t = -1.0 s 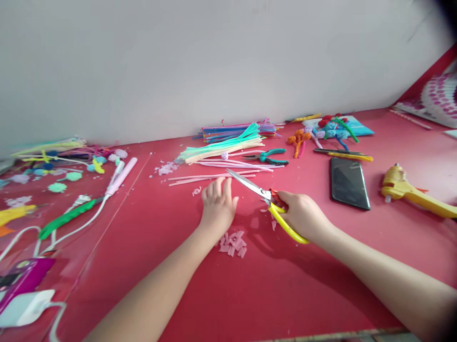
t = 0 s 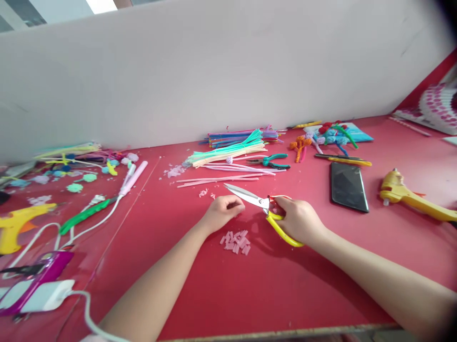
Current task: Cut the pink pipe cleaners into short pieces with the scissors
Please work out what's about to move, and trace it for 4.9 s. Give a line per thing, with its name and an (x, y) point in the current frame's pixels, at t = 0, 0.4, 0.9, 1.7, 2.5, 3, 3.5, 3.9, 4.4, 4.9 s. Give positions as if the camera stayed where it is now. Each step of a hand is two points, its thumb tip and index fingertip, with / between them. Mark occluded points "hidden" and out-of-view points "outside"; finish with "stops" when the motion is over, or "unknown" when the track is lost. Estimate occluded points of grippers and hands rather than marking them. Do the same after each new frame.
yellow and red handled scissors: (267, 208) (295, 184) (284, 194) (284, 188) (280, 188) (258, 199) (267, 207) (271, 205) (264, 203) (262, 209)
small pink piece: hidden hidden hidden hidden hidden (249, 211) (259, 217) (262, 214) (230, 193) (222, 191)
left hand: (243, 207)/(242, 211) (236, 200)/(237, 207) (235, 201)/(236, 208) (236, 203)/(238, 209) (214, 244)/(218, 247) (248, 214)/(249, 215) (258, 223)/(258, 224) (259, 216)/(258, 217) (228, 196)/(229, 194) (225, 194)/(226, 194)
right hand: (275, 214)/(278, 213) (286, 189)/(286, 193) (277, 200)/(285, 202) (281, 197)/(289, 200) (283, 197)/(286, 198) (258, 213)/(258, 215) (266, 219)/(266, 220) (267, 216)/(272, 217) (267, 214)/(276, 213) (265, 218)/(272, 214)

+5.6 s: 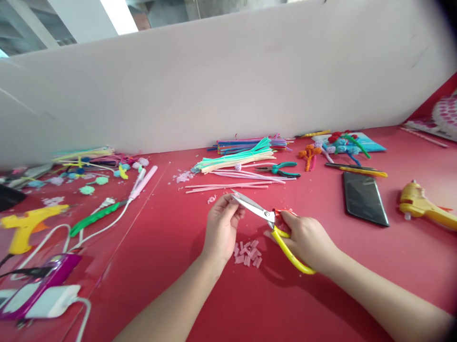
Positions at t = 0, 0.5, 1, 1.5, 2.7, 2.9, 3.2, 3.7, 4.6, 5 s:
yellow and red handled scissors: (273, 220) (273, 221) (273, 222) (273, 221) (278, 214) (274, 218) (274, 219) (273, 219) (277, 216) (290, 209)
small pink piece: (236, 198) (235, 197) (235, 197) (234, 196) (248, 203) (238, 198) (237, 198) (237, 198) (251, 201) (275, 224)
left hand: (239, 202)/(239, 202) (237, 203)/(238, 202) (236, 202)/(238, 203) (235, 202)/(238, 202) (251, 210)/(250, 207) (241, 204)/(240, 200) (239, 203)/(239, 200) (239, 203)/(240, 201) (250, 209)/(252, 208) (272, 227)/(275, 232)

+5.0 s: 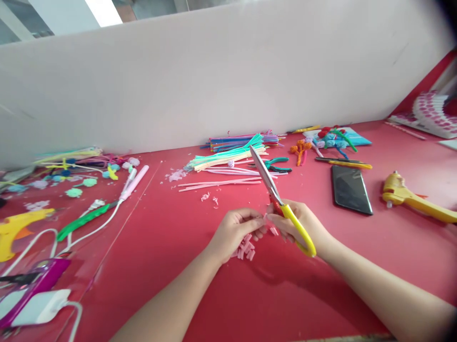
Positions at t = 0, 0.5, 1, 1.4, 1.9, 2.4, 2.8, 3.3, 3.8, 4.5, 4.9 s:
yellow and red handled scissors: (280, 202) (271, 206) (264, 214) (264, 214) (264, 214) (264, 216) (264, 216) (263, 217) (263, 218) (275, 203) (280, 201)
small pink piece: (266, 218) (246, 200) (226, 194) (225, 194) (228, 194) (227, 195) (228, 195) (227, 195) (226, 195) (253, 205) (266, 220)
left hand: (263, 220)/(266, 226) (247, 208)/(248, 207) (229, 199)/(232, 197) (227, 199)/(233, 201) (231, 200)/(233, 199) (229, 201)/(230, 200) (230, 201)/(230, 201) (229, 200)/(230, 200) (228, 200)/(230, 200) (251, 210)/(254, 212) (265, 222)/(267, 230)
right hand: (270, 220)/(271, 222) (268, 221)/(279, 222) (267, 224)/(280, 223) (267, 224)/(279, 224) (268, 223)/(280, 225) (265, 228)/(278, 225) (265, 227)/(279, 226) (264, 228)/(279, 228) (265, 228)/(279, 229) (267, 216)/(270, 221) (271, 219)/(275, 224)

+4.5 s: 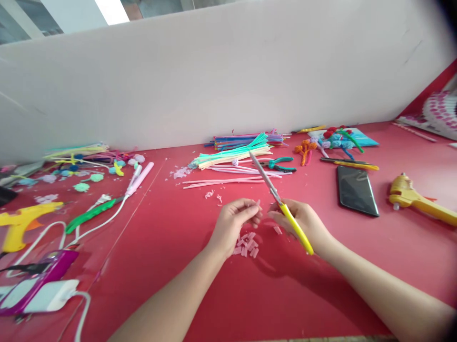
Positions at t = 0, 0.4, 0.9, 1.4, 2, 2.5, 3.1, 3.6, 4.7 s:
yellow and red handled scissors: (280, 201) (285, 200) (272, 208) (269, 213) (269, 214) (269, 214) (268, 214) (269, 215) (289, 200)
small pink piece: (258, 203) (271, 218) (246, 196) (231, 192) (231, 192) (231, 191) (231, 192) (231, 192) hidden
left hand: (256, 208)/(259, 209) (270, 220)/(272, 228) (247, 203)/(247, 204) (233, 197)/(236, 197) (233, 197)/(236, 197) (233, 196)/(236, 197) (233, 196)/(235, 197) (233, 197)/(236, 197) (265, 219)/(264, 223)
right hand: (272, 215)/(274, 219) (276, 217)/(279, 222) (271, 221)/(283, 223) (271, 224)/(284, 221) (271, 224)/(284, 224) (270, 226)/(284, 226) (268, 227)/(285, 226) (271, 226)/(284, 227) (281, 213)/(282, 217)

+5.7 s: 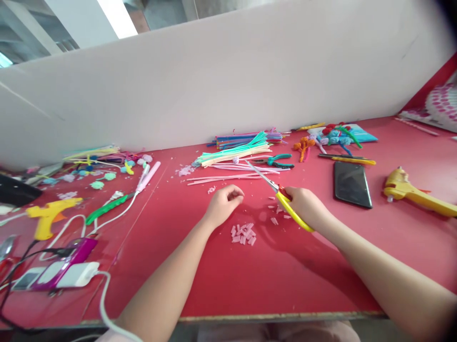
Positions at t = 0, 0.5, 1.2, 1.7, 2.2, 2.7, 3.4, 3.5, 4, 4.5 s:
yellow and red handled scissors: (278, 191) (274, 192) (267, 205) (269, 208) (270, 205) stops
small pink piece: hidden hidden (261, 211) (264, 214) (245, 190) (234, 184) (232, 184) (232, 184) (231, 184) (241, 187)
left hand: (241, 199)/(243, 199) (250, 224)/(251, 226) (261, 212)/(261, 203) (264, 217)/(265, 214) (246, 195)/(247, 197) (235, 190)/(235, 188) (234, 190)/(234, 188) (234, 190)/(234, 188) (233, 189)/(234, 187) (242, 193)/(244, 192)
right hand: (280, 201)/(284, 205) (278, 201)/(283, 204) (268, 214)/(271, 217) (270, 218)/(273, 220) (270, 217)/(281, 216) (268, 214)/(280, 211) (269, 216)/(281, 213) (269, 215)/(281, 213) (269, 215)/(281, 214) (270, 211)/(279, 214)

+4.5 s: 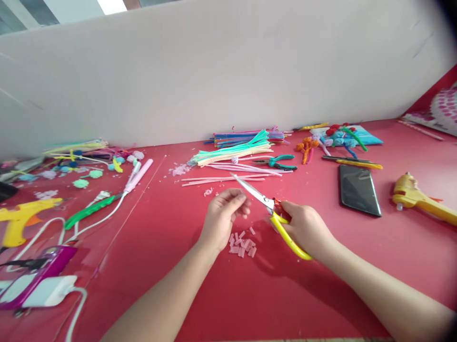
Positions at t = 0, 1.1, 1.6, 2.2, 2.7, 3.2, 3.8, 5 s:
yellow and red handled scissors: (272, 209) (272, 208) (269, 212) (270, 212) (270, 210) (285, 199) (280, 204) (267, 213)
small pink piece: (243, 193) (241, 193) (233, 191) (232, 190) (233, 190) (266, 213) (264, 215) (230, 189)
left hand: (244, 199)/(246, 198) (243, 200)/(242, 197) (235, 196)/(236, 194) (236, 196)/(236, 194) (235, 196)/(236, 193) (265, 216)/(267, 221) (264, 219)/(263, 222) (233, 197)/(235, 196)
right hand: (274, 219)/(284, 222) (271, 220)/(285, 222) (271, 222)/(283, 220) (271, 222)/(284, 219) (273, 222)/(286, 222) (276, 216)/(275, 217) (273, 217)/(279, 222) (269, 224)/(282, 222)

